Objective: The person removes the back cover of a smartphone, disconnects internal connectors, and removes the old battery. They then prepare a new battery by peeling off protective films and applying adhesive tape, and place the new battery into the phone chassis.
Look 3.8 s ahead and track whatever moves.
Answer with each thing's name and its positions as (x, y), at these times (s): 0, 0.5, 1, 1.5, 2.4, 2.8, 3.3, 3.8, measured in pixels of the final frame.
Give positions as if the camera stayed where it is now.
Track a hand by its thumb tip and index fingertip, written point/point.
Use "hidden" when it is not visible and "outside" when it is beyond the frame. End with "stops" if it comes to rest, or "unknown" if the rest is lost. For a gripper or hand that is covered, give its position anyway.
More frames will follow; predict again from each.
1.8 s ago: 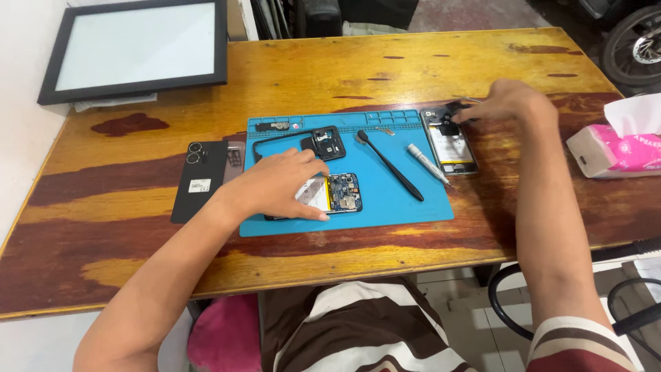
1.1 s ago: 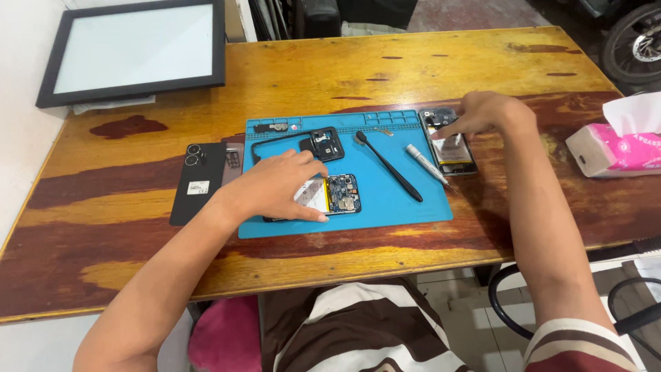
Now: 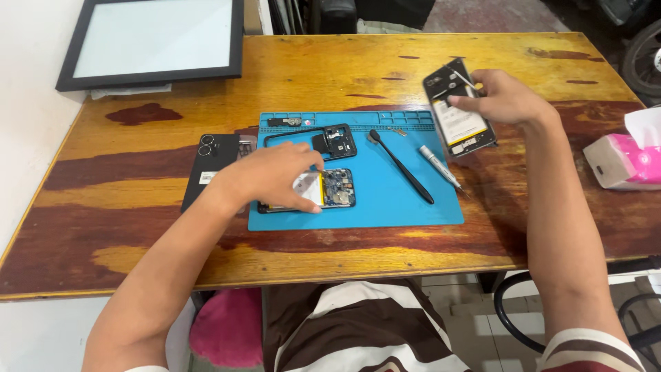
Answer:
opened phone with exposed blue circuit board: (307, 190) (292, 177) stops
backless phone with gray frame: (459, 109) (377, 191) (352, 157) (306, 123) (258, 102) (295, 143) (289, 132) (338, 155)
flat metal pry tool: (465, 81) (367, 165) (347, 135) (388, 117) (353, 187) (363, 186) stops
left hand: (312, 213)/(316, 170) (308, 210)/(317, 143) (348, 175)/(359, 151) (306, 105)/(308, 106) (285, 65)/(281, 81) (317, 156)/(289, 116) (319, 125)/(288, 115) (344, 146)/(344, 135)
right hand: (443, 101)/(446, 89) (367, 182)/(360, 183) (359, 142)/(351, 145) (380, 111)/(382, 121) (360, 189)/(358, 180) (384, 152)/(392, 147) (389, 134)/(403, 132) (341, 195)/(345, 111)

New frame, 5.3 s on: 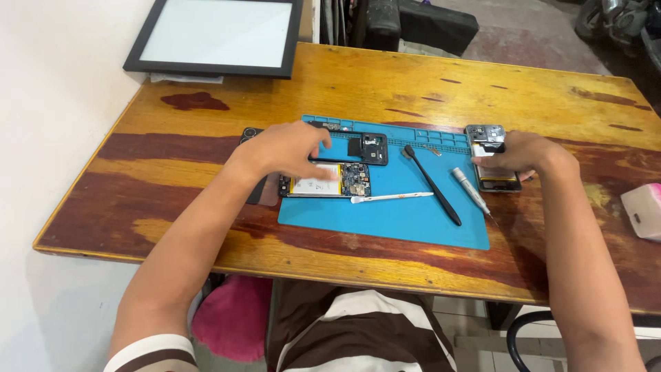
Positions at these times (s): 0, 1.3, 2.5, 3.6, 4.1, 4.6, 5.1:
opened phone with exposed blue circuit board: (325, 180) (330, 185) (340, 144) (350, 153) (369, 144) (360, 142) (331, 137)
left hand: (335, 182)/(328, 146) (332, 204)/(336, 186) (340, 111)/(341, 126) (308, 103)/(357, 122) (344, 122)/(332, 119) (358, 127)/(376, 122) (340, 114)/(354, 109)
right hand: (463, 163)/(492, 166) (461, 159)/(491, 154) (392, 189)/(403, 181) (370, 171)/(366, 184) (377, 177)/(358, 171) (386, 152)/(388, 185) (437, 159)/(439, 157)

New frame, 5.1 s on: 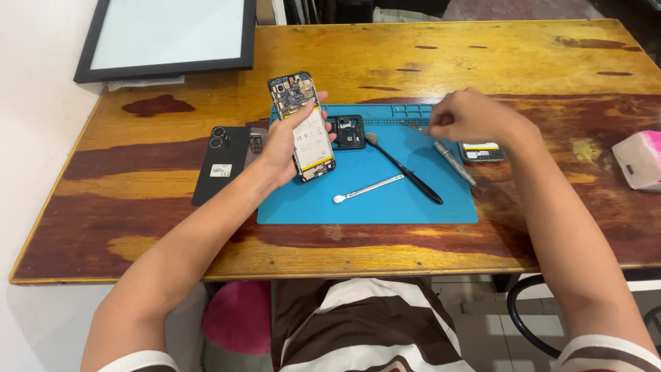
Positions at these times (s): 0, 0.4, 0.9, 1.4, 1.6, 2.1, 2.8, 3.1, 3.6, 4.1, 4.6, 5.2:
flat metal pry tool: (369, 188) (369, 188) (376, 184) (352, 190) (354, 190) (355, 188) (353, 191) (350, 192) (331, 213) (360, 172) (347, 182) (360, 169)
left hand: (313, 100)/(328, 93) (303, 96)/(325, 96) (300, 89)/(326, 94) (299, 85)/(329, 95) (297, 84)/(328, 94) (298, 84)/(329, 95) (297, 85)/(328, 97) (296, 84)/(328, 96) (291, 81)/(325, 95) (298, 88)/(325, 96) stops
right hand: (420, 134)/(423, 131) (382, 193)/(371, 179) (367, 189)/(363, 179) (352, 200)/(349, 193) (352, 198)/(349, 192) (357, 199)/(353, 192) (350, 201)/(348, 193) (348, 201)/(342, 192) (340, 226)/(341, 215) (358, 177)/(341, 163) (329, 190)/(322, 175) (339, 175)/(336, 165)

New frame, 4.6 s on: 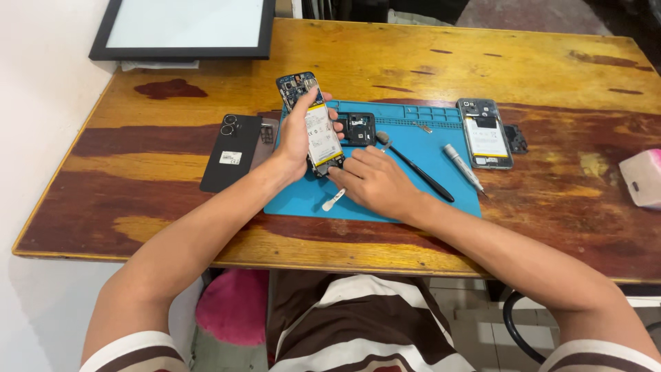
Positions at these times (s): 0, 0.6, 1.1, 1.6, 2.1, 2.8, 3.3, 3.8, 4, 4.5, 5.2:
flat metal pry tool: (356, 178) (375, 165) (420, 126) (424, 128) stops
black cleaning brush: (416, 168) (416, 168) (416, 168) (416, 168) (416, 168) (387, 157) (374, 170) (375, 169) (374, 163) stops
left hand: (314, 84)/(333, 95) (313, 86)/(331, 96) (317, 88)/(332, 97) (316, 89)/(330, 98) (317, 88)/(332, 96) (302, 76)/(344, 89) (310, 85)/(350, 101) (313, 90)/(346, 104) (316, 91)/(348, 105) (321, 92)/(352, 106) (321, 93)/(349, 106)
right hand: (334, 186)/(329, 170) (346, 172)/(345, 161) (392, 128)/(399, 124) (411, 115)/(403, 102) (403, 126)/(405, 116) (375, 170)/(366, 159) (352, 185)/(354, 176) (359, 181)/(382, 176) (365, 176)/(402, 169) (365, 174)/(394, 165) (366, 176)/(398, 164)

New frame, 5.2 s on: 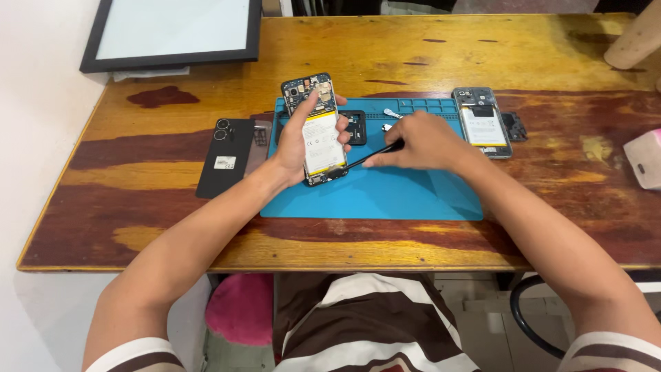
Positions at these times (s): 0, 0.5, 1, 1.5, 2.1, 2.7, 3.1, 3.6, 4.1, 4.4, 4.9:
flat metal pry tool: (399, 117) (399, 117) (399, 117) (399, 117) (399, 117) (418, 123) (430, 118) (385, 160) (384, 164) stops
black cleaning brush: (369, 158) (371, 158) (369, 160) (368, 163) (419, 100) (398, 130) stops
right hand: (364, 172)/(396, 159) (370, 171)/(402, 162) (367, 173)/(402, 165) (367, 176)/(395, 164) (412, 102)/(428, 104) (423, 125)/(424, 119) (420, 118)/(422, 107) (377, 170)/(370, 165) (376, 172)/(368, 165) (367, 175)/(367, 170) (366, 175)/(359, 171)

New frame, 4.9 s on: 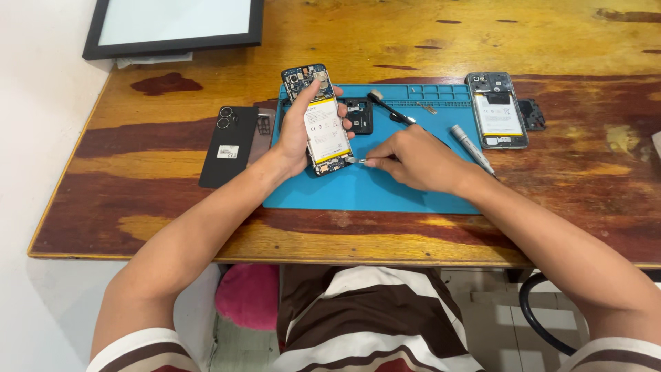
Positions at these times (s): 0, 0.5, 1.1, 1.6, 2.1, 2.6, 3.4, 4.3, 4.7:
opened phone with exposed blue circuit board: (318, 119) (319, 120) (320, 116) (322, 119) (325, 120) (325, 119) (330, 138) (327, 144) (327, 144)
flat metal pry tool: (382, 160) (381, 159) (388, 135) (367, 163) (427, 115) (398, 115) (411, 90) (404, 95) (408, 89)
left hand: (315, 80)/(340, 93) (316, 78)/(343, 92) (297, 71)/(353, 87) (296, 72)/(352, 89) (300, 74)/(356, 91) (297, 74)/(356, 87) (324, 78)/(366, 134) (327, 86)/(364, 146) (328, 85)/(365, 145)
right hand: (372, 165)/(366, 160) (372, 163)/(365, 157) (370, 151)/(375, 138) (364, 166)/(355, 153) (409, 101)/(409, 106) (384, 112)/(378, 103) (403, 86)/(397, 94) (393, 83)/(385, 95) (398, 80)/(390, 92)

